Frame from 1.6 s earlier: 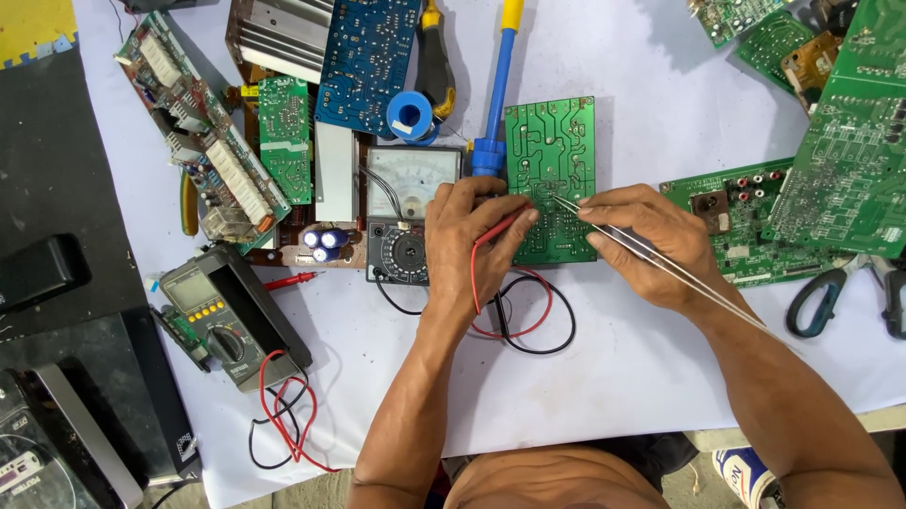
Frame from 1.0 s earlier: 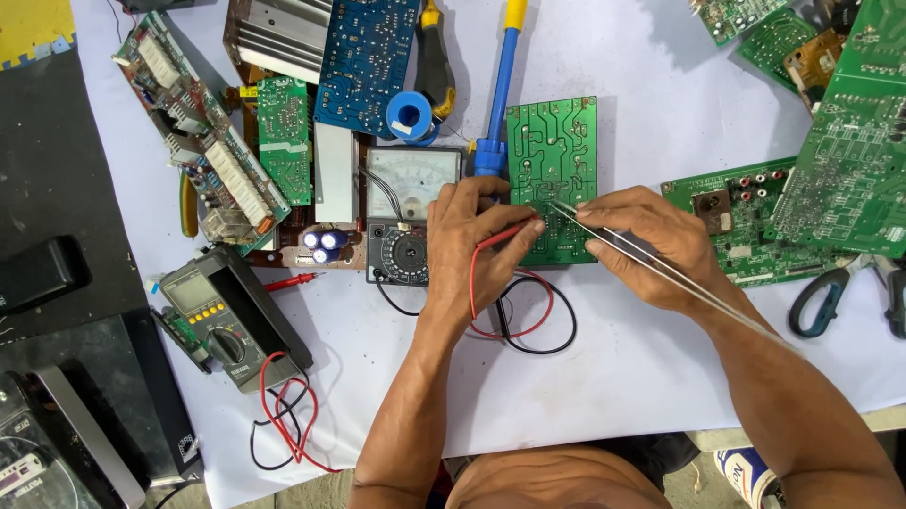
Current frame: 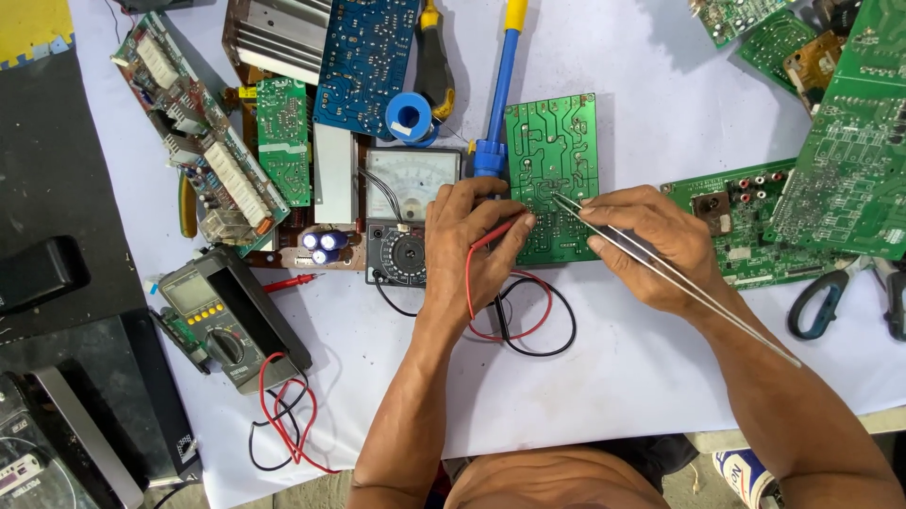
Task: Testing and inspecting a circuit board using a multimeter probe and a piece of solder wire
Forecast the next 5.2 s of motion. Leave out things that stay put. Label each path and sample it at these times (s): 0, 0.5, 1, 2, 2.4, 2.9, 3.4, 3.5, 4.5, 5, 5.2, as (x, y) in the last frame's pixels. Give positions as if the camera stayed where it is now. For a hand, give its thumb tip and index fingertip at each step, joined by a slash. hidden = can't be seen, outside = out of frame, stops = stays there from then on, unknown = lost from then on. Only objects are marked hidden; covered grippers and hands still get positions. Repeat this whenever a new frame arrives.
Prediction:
left hand: (533, 218)/(524, 210) (531, 216)/(523, 208) (532, 217)/(523, 209) (534, 220)/(525, 210) (545, 235)/(533, 224) (530, 214)/(521, 202) (540, 220)/(531, 210) (542, 226)/(530, 216) (540, 222)/(531, 210) (542, 229)/(531, 219) (532, 212)/(523, 202)

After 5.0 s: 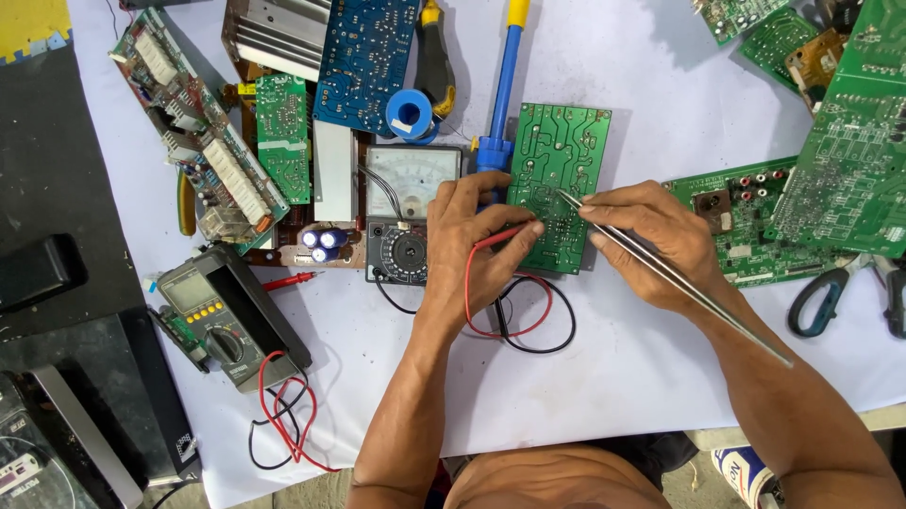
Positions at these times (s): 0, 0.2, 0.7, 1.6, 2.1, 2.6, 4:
left hand: (543, 227)/(532, 217) (532, 210)/(524, 200) (531, 210)/(522, 200) (541, 224)/(531, 211) (535, 214)/(523, 202) (540, 216)/(526, 207) (539, 224)/(530, 214)

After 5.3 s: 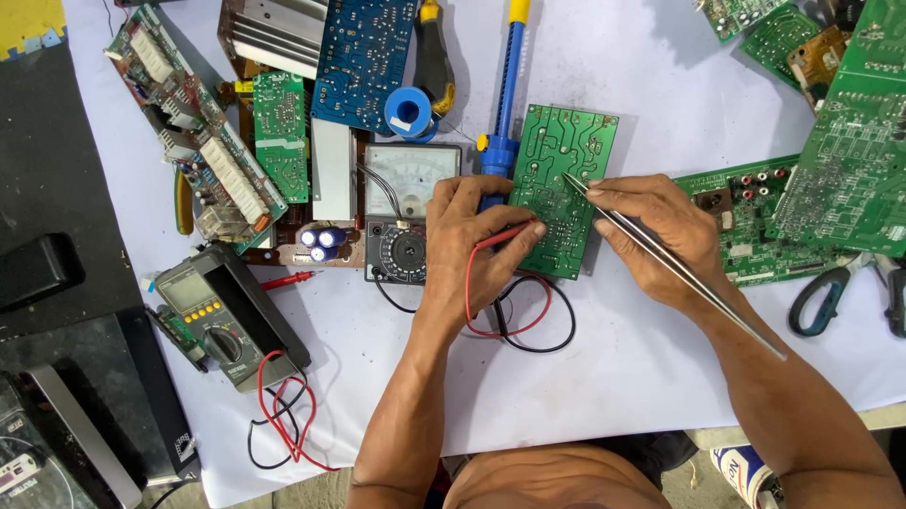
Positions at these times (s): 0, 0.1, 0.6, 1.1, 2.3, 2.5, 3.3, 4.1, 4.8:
long metal tweezers: (672, 264) (689, 256) (678, 263) (683, 265) (677, 267) (673, 268) (694, 270) stops
left hand: (544, 225)/(532, 218) (541, 225)/(530, 215) (546, 233)/(534, 223) (541, 220)/(530, 210) (538, 219)/(527, 207) (535, 211)/(526, 199) (543, 214)/(531, 204) (543, 216)/(532, 209) (545, 219)/(531, 215)
right hand: (600, 219)/(593, 199) (597, 223)/(590, 208) (604, 215)/(602, 194) (595, 232)/(590, 214) (596, 227)/(593, 206) (598, 224)/(593, 204) (603, 235)/(593, 217) (601, 239)/(595, 220) (601, 238)/(598, 224)

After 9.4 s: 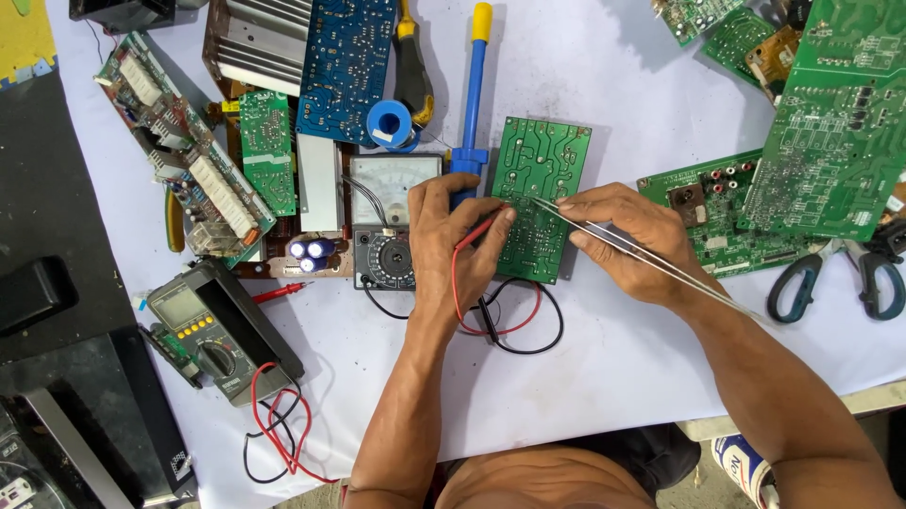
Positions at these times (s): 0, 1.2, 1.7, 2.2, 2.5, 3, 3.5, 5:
long metal tweezers: (653, 263) (658, 255) (638, 265) (659, 263) (654, 263) (647, 269) (655, 268) (665, 247)
small rectangular green circuit board: (535, 199) (535, 197) (536, 190) (535, 198) (535, 198) (537, 196) (532, 197) (533, 177)
left hand: (511, 212)/(501, 206) (525, 228)/(514, 220) (525, 229)/(514, 223) (518, 220)/(509, 213) (518, 218)/(506, 209) (519, 224)/(510, 215) (512, 217)/(501, 208) (521, 227)/(512, 218)

